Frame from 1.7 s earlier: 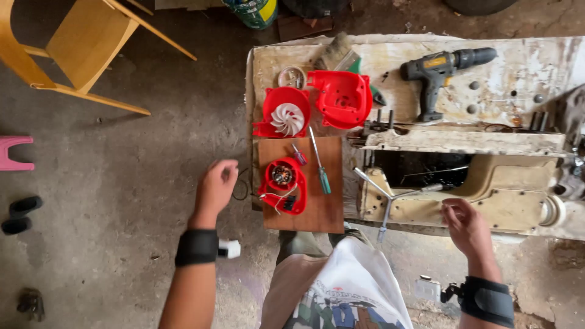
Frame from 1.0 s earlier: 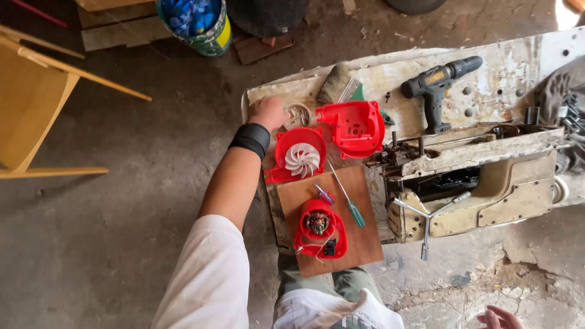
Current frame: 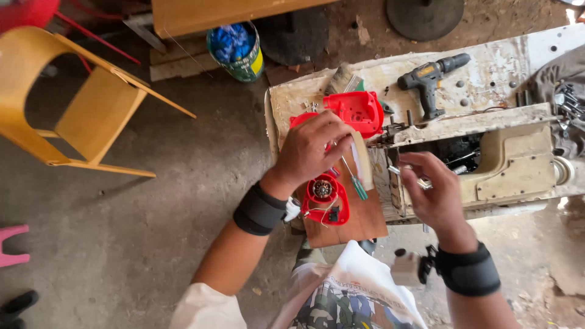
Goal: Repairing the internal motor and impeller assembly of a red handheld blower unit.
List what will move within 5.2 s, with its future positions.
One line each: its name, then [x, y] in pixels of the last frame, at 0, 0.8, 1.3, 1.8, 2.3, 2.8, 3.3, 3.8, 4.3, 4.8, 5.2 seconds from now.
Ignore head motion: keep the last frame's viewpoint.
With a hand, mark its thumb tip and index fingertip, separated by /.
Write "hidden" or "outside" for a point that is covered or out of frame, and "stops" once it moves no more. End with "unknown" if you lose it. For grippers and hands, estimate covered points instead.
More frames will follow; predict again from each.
roll of white tape: [361, 161] [482, 278] [431, 246] [391, 225] [395, 215] [395, 210] [394, 194] [377, 167] [402, 162] [430, 156] [454, 139]
strip of white tape: hidden hidden [394, 219] [367, 212] [357, 215] [349, 207] [344, 192] [342, 198] [357, 168] [357, 207] [331, 189]
left hand: [351, 138]/[350, 132] [431, 247]/[424, 237] [387, 223]/[382, 221] [344, 205]/[339, 203] [320, 210]/[315, 207] [309, 202]/[307, 199] [297, 195]/[293, 195] [297, 201]/[285, 176] [363, 175]/[364, 159] [377, 170]/[370, 170] [337, 159]/[340, 158]
right hand: [404, 169]/[404, 158] [419, 244]/[422, 231] [418, 235]/[425, 213] [390, 224]/[390, 205] [397, 222]/[394, 216] [394, 215]/[394, 207] [395, 193]/[391, 185] [357, 182]/[352, 177] [365, 175]/[381, 174] [395, 175]/[401, 176] [426, 163]/[430, 155]

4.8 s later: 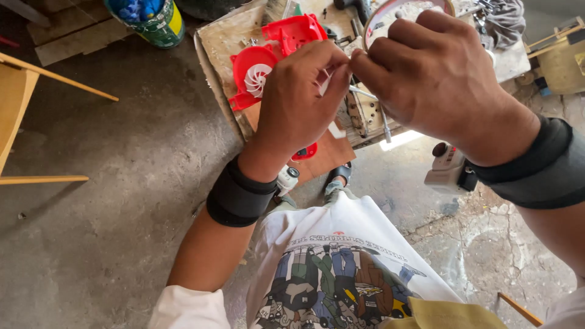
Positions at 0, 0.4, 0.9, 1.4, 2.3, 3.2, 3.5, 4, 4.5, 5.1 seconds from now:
roll of white tape: [407, 22] outside [409, 98] [414, 104] [397, 105] stops
strip of white tape: [333, 114] [300, 100] [247, 150] [248, 165] [277, 114] [329, 151] [328, 153] [315, 149] [312, 164] hidden
red blower housing with motor and wires: [305, 150] [305, 150] [305, 150] [305, 150] [305, 150] [273, 147] [268, 148] [272, 146] [266, 144] [268, 152]
left hand: [348, 64]/[341, 67] [302, 61]/[305, 62] [222, 136]/[216, 123] [240, 148]/[239, 144] [278, 115]/[270, 103] [265, 165]/[265, 163] [266, 164]/[263, 166] [278, 166]/[275, 165] [282, 159]/[280, 159] [277, 181]/[272, 162]
right hand: [369, 65]/[375, 64] [401, 42]/[405, 29] [395, 115]/[397, 110] [412, 118]/[418, 113] [287, 103]/[284, 99] [333, 151]/[333, 149] [318, 157]/[319, 157] [305, 153]/[303, 148] [302, 161]/[302, 157] [301, 168]/[295, 162]

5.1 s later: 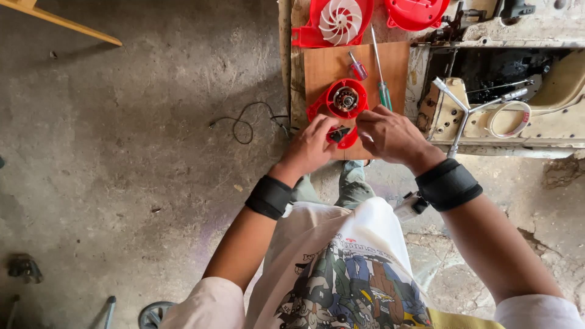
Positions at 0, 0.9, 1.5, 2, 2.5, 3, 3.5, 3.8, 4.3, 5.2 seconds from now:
strip of white tape: hidden hidden [381, 101] [387, 114] [376, 132] [367, 136] [370, 145] [371, 147] [351, 145] [349, 147]
red blower housing with motor and wires: [339, 111] [339, 111] [338, 98] [336, 91] stops
left hand: [334, 143]/[338, 122] [310, 141]/[308, 139] [311, 112]/[307, 114] [319, 130]/[308, 134] [331, 136]/[325, 132] [331, 132]/[322, 130] [332, 150]/[330, 141] [323, 135]/[329, 127] [324, 134]/[325, 125] [323, 124]/[327, 136]
right hand: [363, 140]/[360, 130] [369, 122]/[367, 117] [374, 108]/[368, 94] [397, 122]/[400, 122] [362, 133]/[362, 122] [362, 136]/[364, 133] [362, 135]/[363, 133] [361, 135]/[364, 133] [344, 152]/[344, 149] [342, 156]/[340, 152]

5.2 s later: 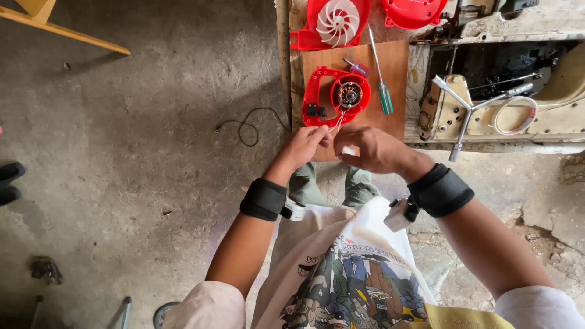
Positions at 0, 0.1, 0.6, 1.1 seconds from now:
strip of white tape: [349, 151] [349, 154] [359, 160] [347, 128]
right hand: [342, 160]/[341, 155] [342, 162]/[341, 157] [353, 164]/[349, 159] [350, 130]/[351, 119]

